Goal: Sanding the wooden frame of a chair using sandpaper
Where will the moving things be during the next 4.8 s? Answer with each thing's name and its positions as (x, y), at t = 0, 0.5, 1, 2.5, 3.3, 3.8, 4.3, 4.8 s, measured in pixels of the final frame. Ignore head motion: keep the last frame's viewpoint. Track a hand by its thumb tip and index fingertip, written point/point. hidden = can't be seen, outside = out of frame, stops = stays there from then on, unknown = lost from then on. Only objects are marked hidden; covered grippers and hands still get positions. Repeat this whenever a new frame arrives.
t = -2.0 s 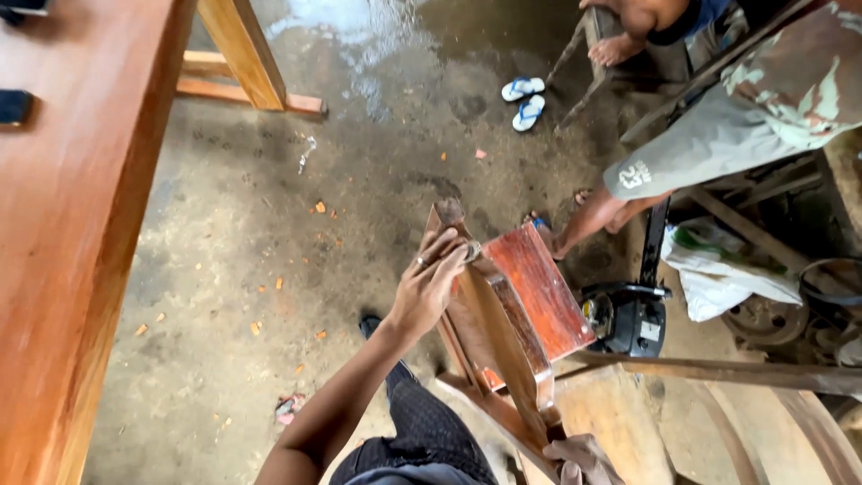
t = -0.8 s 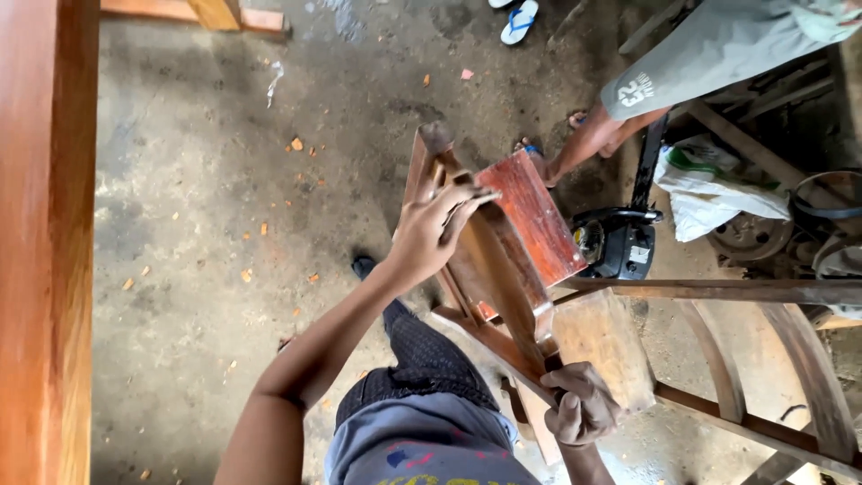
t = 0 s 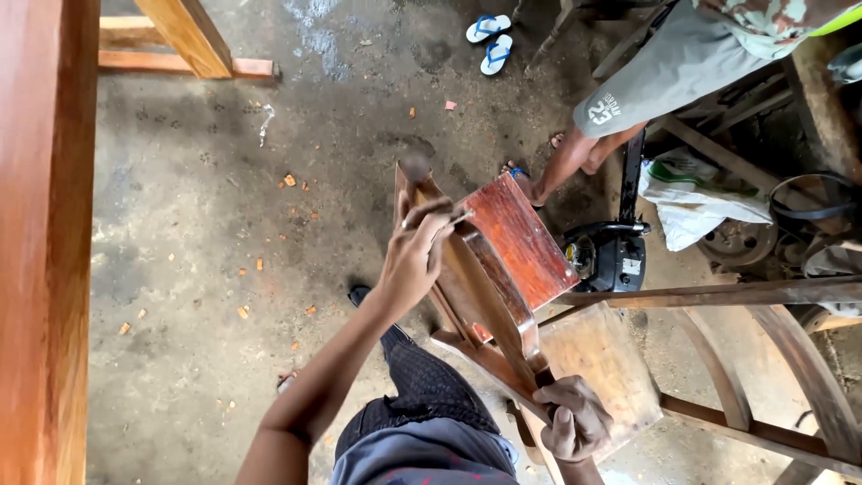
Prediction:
folded grey sandpaper: (455, 216) (455, 226) (455, 223) (450, 217) (453, 215) (461, 224) (496, 264) (504, 296)
left hand: (444, 232)/(454, 219) (447, 239)/(451, 228) (443, 236)/(447, 232) (437, 227)/(443, 222) (442, 221)/(443, 217) (446, 233)/(448, 230) (492, 278)/(500, 281) (490, 309)/(507, 281)

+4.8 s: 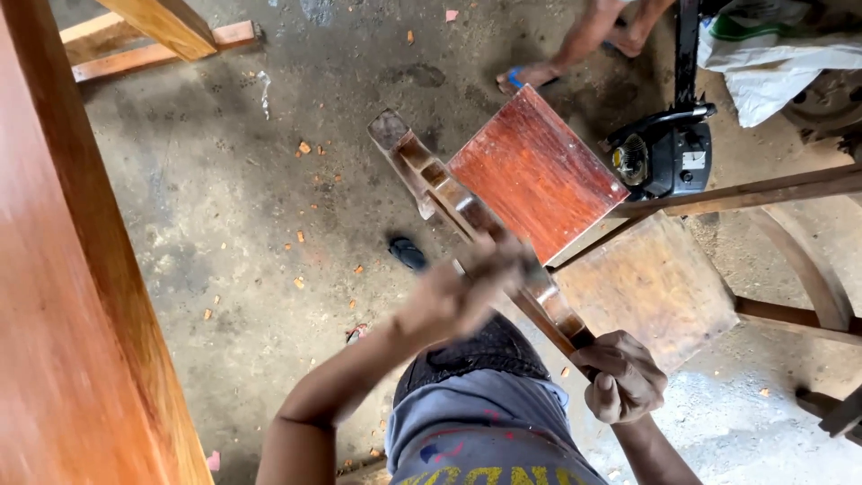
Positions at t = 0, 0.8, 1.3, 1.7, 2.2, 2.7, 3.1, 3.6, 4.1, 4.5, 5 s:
wooden chair with red-brown seat: (509, 216) (505, 220) (504, 222) (508, 225) (517, 227) (519, 230) (521, 231) (517, 229) (517, 225) (518, 224) (530, 228)
folded grey sandpaper: (519, 267) (415, 150) (421, 149) (427, 157) (426, 149) (416, 149) (411, 144) (304, 137) (389, 139) (401, 124) (404, 120)
left hand: (506, 282)/(519, 250) (412, 160)/(410, 144) (414, 158)/(406, 136) (419, 169)/(416, 143) (417, 166)/(416, 135) (404, 157)/(402, 131) (399, 154)/(393, 127) (273, 139)/(270, 117) (409, 142)/(376, 135) (410, 134)/(387, 93) (407, 137)/(393, 95)

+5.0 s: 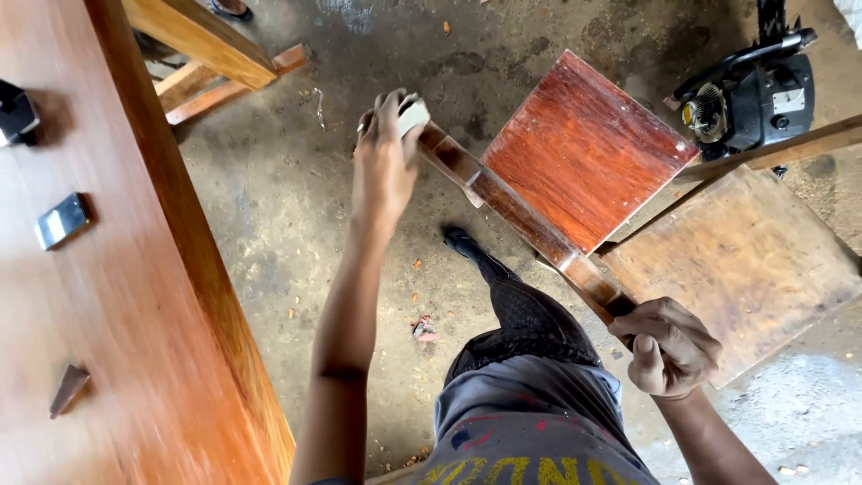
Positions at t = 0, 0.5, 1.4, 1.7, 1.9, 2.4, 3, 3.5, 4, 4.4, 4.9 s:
wooden chair with red-brown seat: (541, 202) (549, 206) (560, 215) (568, 216) (573, 218) (575, 214) (571, 210) (576, 213) (577, 220) (579, 224) (569, 227)
folded grey sandpaper: (411, 116) (404, 117) (398, 125) (411, 111) (407, 122) (401, 119) (403, 106) (398, 105) (407, 105) (399, 101) (397, 107)
left hand: (416, 131)/(397, 94) (415, 129)/(381, 86) (410, 135)/(373, 98) (426, 116)/(386, 105) (413, 130)/(392, 117) (416, 125)/(376, 114) (415, 109)/(364, 107) (416, 101)/(375, 97) (423, 110)/(383, 89) (409, 98)/(389, 87) (413, 106)/(387, 85)

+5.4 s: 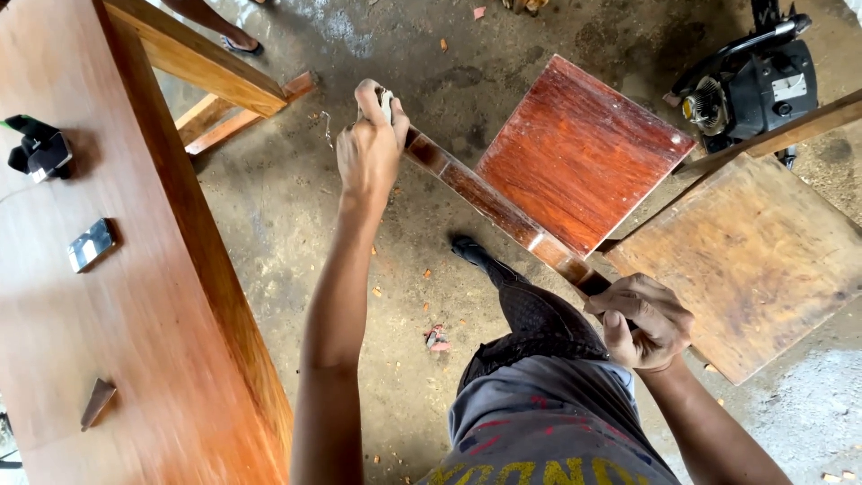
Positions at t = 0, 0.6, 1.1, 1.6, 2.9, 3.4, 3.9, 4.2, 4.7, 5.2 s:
wooden chair with red-brown seat: (536, 205) (542, 204) (541, 197) (526, 198) stops
folded grey sandpaper: (385, 105) (361, 114) (370, 133) (377, 126) (385, 121) (389, 128) (386, 125) (387, 135) stops
left hand: (394, 102)/(376, 92) (358, 102)/(350, 94) (381, 133)/(362, 131) (387, 130)/(374, 97) (399, 115)/(368, 97) (394, 121)/(366, 98) (398, 117)/(370, 104) (395, 138)/(373, 99) (396, 138)/(370, 109) (396, 132)/(370, 105)

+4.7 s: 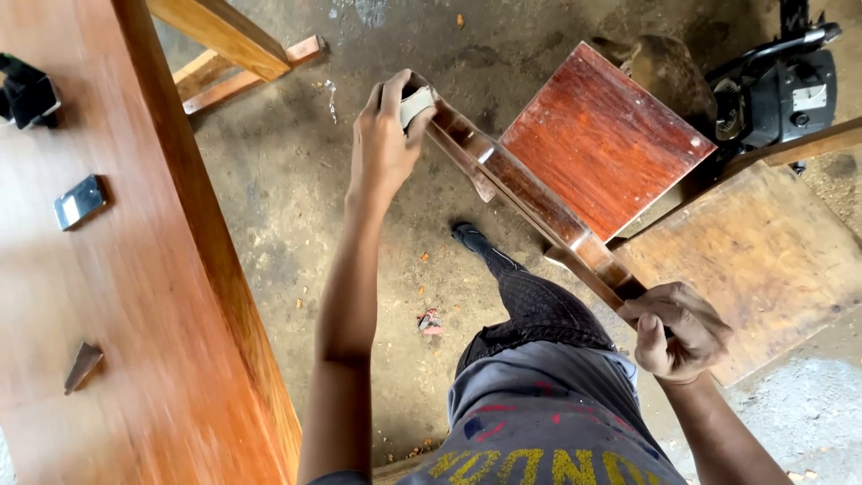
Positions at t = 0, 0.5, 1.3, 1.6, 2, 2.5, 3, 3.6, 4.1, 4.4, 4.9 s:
wooden chair with red-brown seat: (558, 189) (563, 184) (562, 192) (546, 186) (565, 186) (585, 197) (613, 229) (608, 221) (607, 228) (604, 225) (609, 219)
folded grey sandpaper: (416, 104) (415, 99) (428, 76) (380, 111) (480, 280) (623, 299) (631, 297) (654, 293) (645, 296) (636, 297) (598, 333)
left hand: (428, 109)/(405, 74) (428, 102)/(404, 70) (449, 87)/(408, 74) (404, 112)/(381, 80) (506, 272)/(483, 294) (638, 313)/(631, 320) (632, 318)/(618, 324) (652, 310)/(642, 315) (641, 308)/(627, 321) (632, 313)/(612, 332) (577, 345)/(593, 338)
right hand: (647, 312)/(629, 313) (649, 311)/(630, 309) (649, 312)/(631, 309) (640, 304)/(620, 299) (711, 311)/(651, 272) (608, 313)/(628, 268) (609, 302)/(632, 280) (603, 302)/(625, 273) (609, 316)/(632, 293) (609, 324)/(629, 288) (647, 338)/(634, 272)

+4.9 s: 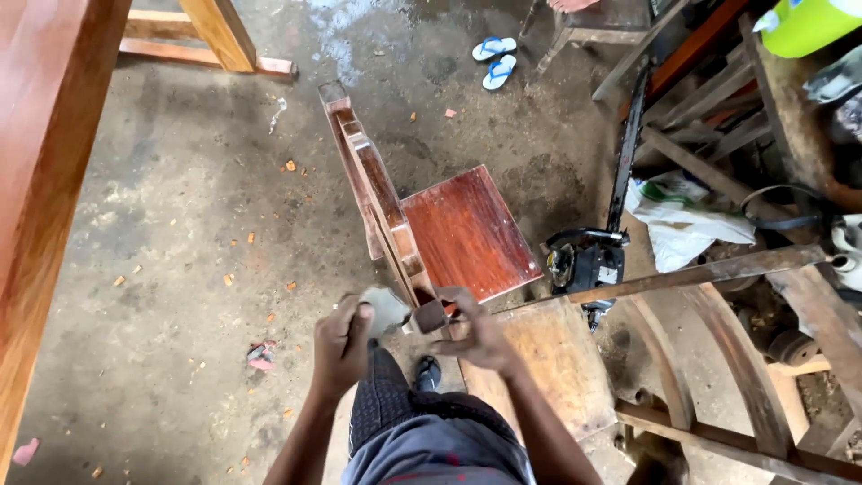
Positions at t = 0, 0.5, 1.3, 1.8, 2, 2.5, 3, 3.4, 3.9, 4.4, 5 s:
wooden chair with red-brown seat: (431, 245) (426, 260) (411, 243) (380, 235) (375, 233) (376, 231) (381, 227) (379, 225) (374, 230) (391, 234) (385, 234)
folded grey sandpaper: (384, 310) (488, 287) (474, 291) (439, 261) (443, 261) (439, 272) (438, 266) (436, 282) (438, 280) (456, 244) (433, 260)
left hand: (363, 308)/(380, 318) (463, 329)/(414, 287) (453, 305)/(407, 273) (454, 307)/(414, 276) (450, 304)/(413, 275) (453, 305)/(415, 277) stops
right hand: (425, 350)/(434, 294) (487, 274)/(483, 278) (462, 280)/(472, 286) (419, 253)/(439, 261) (424, 252)/(442, 262) (416, 261)/(441, 270) (421, 252)/(438, 262) (415, 269)/(436, 277) (417, 263)/(444, 274) (439, 226)/(450, 243) (415, 244)/(429, 254)

